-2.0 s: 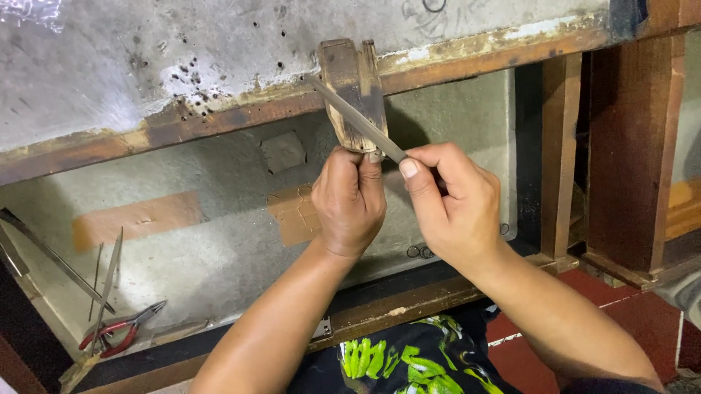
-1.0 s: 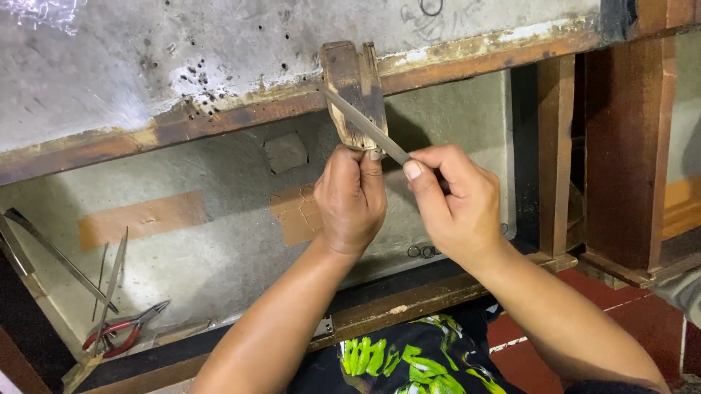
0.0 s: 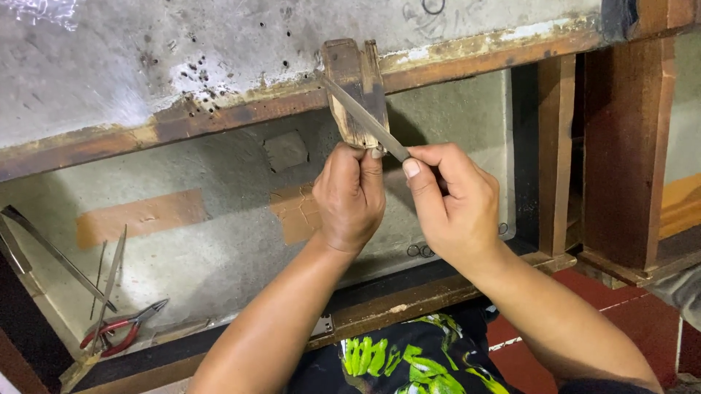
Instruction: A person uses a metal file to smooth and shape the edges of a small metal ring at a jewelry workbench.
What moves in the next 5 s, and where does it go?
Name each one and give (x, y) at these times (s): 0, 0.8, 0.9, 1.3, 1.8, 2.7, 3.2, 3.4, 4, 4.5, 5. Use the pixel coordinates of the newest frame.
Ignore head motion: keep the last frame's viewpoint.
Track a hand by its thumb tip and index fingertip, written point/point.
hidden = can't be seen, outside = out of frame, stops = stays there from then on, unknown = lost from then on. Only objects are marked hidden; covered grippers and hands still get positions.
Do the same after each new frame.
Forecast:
flat tapered metal file: (366, 120) (367, 121) (370, 124) (410, 144) (358, 114) (365, 121) (379, 136) (397, 155) (374, 129) (399, 152) (401, 165)
small dark metal ring: (376, 150) (376, 150) (377, 150) (379, 150) (378, 151) (378, 151) (377, 151) (377, 150) (379, 150) (378, 148) (397, 194)
left hand: (369, 149)/(369, 168) (371, 148)/(368, 167) (371, 148)/(368, 167) (371, 150)/(374, 168) (369, 148)/(373, 162) (370, 148)/(370, 165) (370, 149)/(371, 167) (368, 148)/(370, 167) (370, 148)/(370, 165) (369, 149)/(370, 164) (389, 192)/(400, 199)
right hand: (416, 160)/(409, 152) (416, 162)/(409, 157) (416, 163)/(409, 156) (448, 189)/(442, 180) (415, 160)/(406, 154) (418, 161)/(410, 157) (425, 175)/(416, 167) (441, 197)/(435, 190) (423, 167)/(416, 162) (442, 191)/(436, 185) (409, 203)/(412, 192)

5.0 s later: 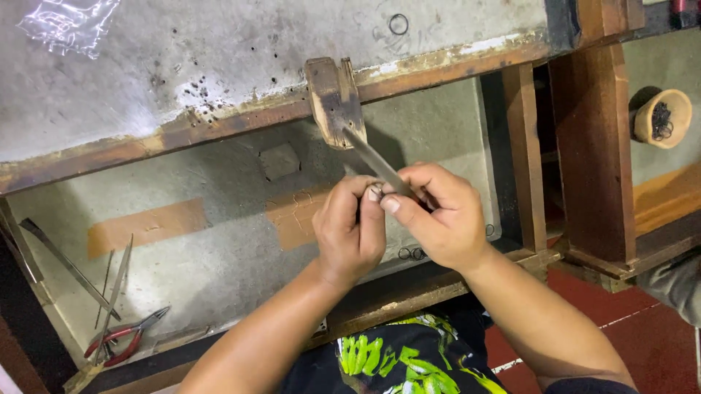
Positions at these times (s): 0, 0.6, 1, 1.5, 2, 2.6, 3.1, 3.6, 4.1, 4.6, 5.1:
flat tapered metal file: (379, 165) (397, 100) (395, 157) (401, 176) (402, 174) (393, 163) (369, 138) (357, 125) (360, 126) (387, 140) (388, 157)
small dark metal ring: (376, 190) (378, 172) (367, 152) (370, 152) (369, 151) (366, 148) stops
left hand: (368, 188)/(379, 195) (375, 176)/(383, 190) (367, 161)/(376, 172) (369, 155)/(383, 172) (369, 154)/(382, 170) (368, 153)/(382, 169) (369, 153)/(382, 168) (369, 152)/(381, 169) (369, 151)/(380, 167) (367, 154)/(371, 167) (365, 160)/(361, 168)
right hand: (388, 198)/(390, 189) (413, 165)/(391, 163) (426, 201)/(419, 174) (438, 215)/(425, 195) (443, 208)/(428, 192) (427, 201)/(412, 180) (411, 183)/(395, 160) (400, 170)/(384, 147) (401, 175)/(389, 152) (418, 185)/(409, 154) (426, 198)/(412, 177)

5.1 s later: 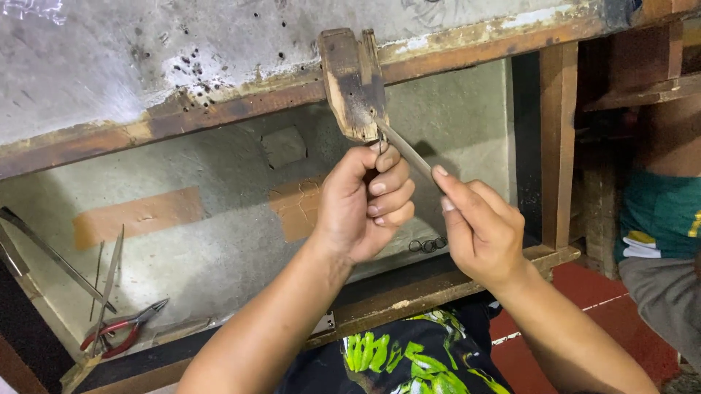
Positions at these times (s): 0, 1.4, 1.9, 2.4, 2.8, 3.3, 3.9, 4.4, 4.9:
flat tapered metal file: (407, 151) (393, 113) (394, 66) (450, 179) (465, 228) (460, 242) (433, 187) (406, 130) (445, 149)
small dark metal ring: (381, 146) (380, 144) (379, 145) (414, 213) (426, 247) (431, 253) (417, 220) (383, 153) (415, 198)
left hand: (383, 155)/(379, 165) (386, 150)/(378, 168) (387, 153)/(380, 168) (411, 213)/(423, 209) (420, 240)/(430, 225) (424, 255)/(429, 232) (402, 219)/(417, 210) (375, 154)/(379, 166) (415, 203)/(413, 190)
right hand: (449, 199)/(435, 175) (437, 171)/(419, 141) (434, 142)/(424, 100) (423, 225)/(426, 214) (435, 253)/(438, 244) (434, 276)/(440, 259) (434, 240)/(425, 221) (443, 179)/(431, 144) (431, 204)/(427, 192)

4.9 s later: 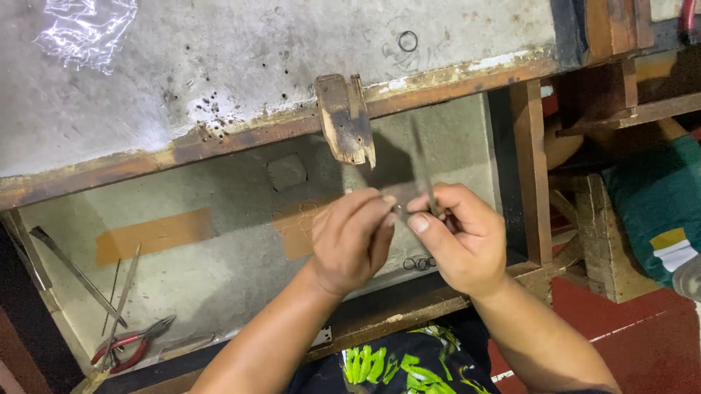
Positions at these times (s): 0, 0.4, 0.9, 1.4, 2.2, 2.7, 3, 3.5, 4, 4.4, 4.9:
flat tapered metal file: (423, 166) (451, 182) (447, 191) (451, 204) (441, 219) (437, 190) (430, 185) (450, 180) (598, 133) (616, 127) (553, 125)
small dark metal ring: (398, 209) (423, 238) (428, 249) (428, 242) (413, 242) (411, 221) (409, 216) (414, 219) hidden hidden hidden
left hand: (397, 213)/(395, 202) (423, 254)/(419, 244) (429, 263)/(427, 253) (424, 258)/(425, 242) (403, 241)/(408, 232) (403, 223)/(407, 211) (402, 216)/(408, 215) (414, 222)/(411, 210) (429, 226)/(433, 207) (418, 214)/(425, 205) (380, 40)/(392, 41)
right hand: (412, 215)/(409, 204) (431, 226)/(423, 223) (436, 233)/(428, 230) (436, 230)/(431, 226) (426, 235)/(420, 233) (425, 219)/(417, 217) (421, 212)/(414, 212) (430, 211)/(421, 207) (503, 182)/(500, 170) (522, 175)/(517, 165) (491, 180)/(483, 172)

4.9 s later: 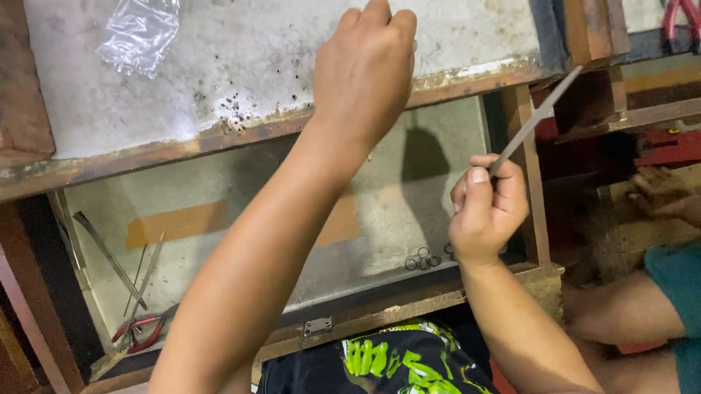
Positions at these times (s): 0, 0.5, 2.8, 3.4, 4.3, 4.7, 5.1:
flat tapered metal file: (533, 120) (501, 124) hidden (397, 67) (410, 82) (413, 80) (405, 102)
small dark metal ring: hidden hidden (328, 186) (329, 184) (333, 186) (332, 187) (349, 201)
left hand: (379, 50)/(389, 50) (383, 47)/(395, 50) (324, 188)/(328, 180) (327, 187)/(329, 181) (331, 189)/(332, 184) (329, 189)/(333, 186) (342, 198)/(345, 197)
right hand: (480, 172)/(473, 166) (466, 173)/(456, 166) unknown

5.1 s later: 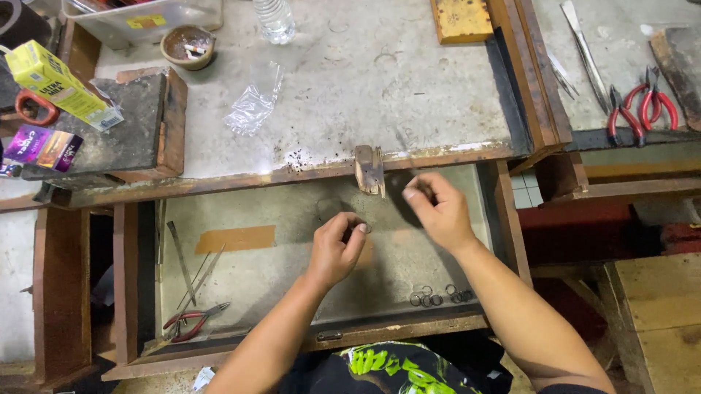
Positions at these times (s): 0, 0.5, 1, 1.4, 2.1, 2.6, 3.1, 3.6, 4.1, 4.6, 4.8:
flat tapered metal file: (411, 162) (389, 209) (412, 225) (402, 248) (386, 263) (401, 260) (409, 254) (400, 235) (413, 212) (403, 209) (407, 210)
small dark metal ring: (366, 228) (383, 233) (388, 246) (390, 261) (391, 273) (393, 268) (397, 264) (399, 251) (387, 201) stops
left hand: (361, 225)/(364, 226) (379, 232)/(379, 226) (381, 239)/(386, 234) (383, 259)/(388, 253) (380, 265)/(378, 272) (381, 264)/(386, 260) (390, 260)/(393, 252) (395, 252)/(398, 243) (386, 203)/(392, 208) stops
right hand: (405, 193)/(405, 187) (385, 235)/(383, 230) (392, 251)/(396, 246) (395, 271)/(401, 264) (391, 261)/(400, 269) (396, 259)/(404, 263) (399, 267)/(404, 260) (400, 250)/(404, 251) (431, 240)/(425, 221) stops

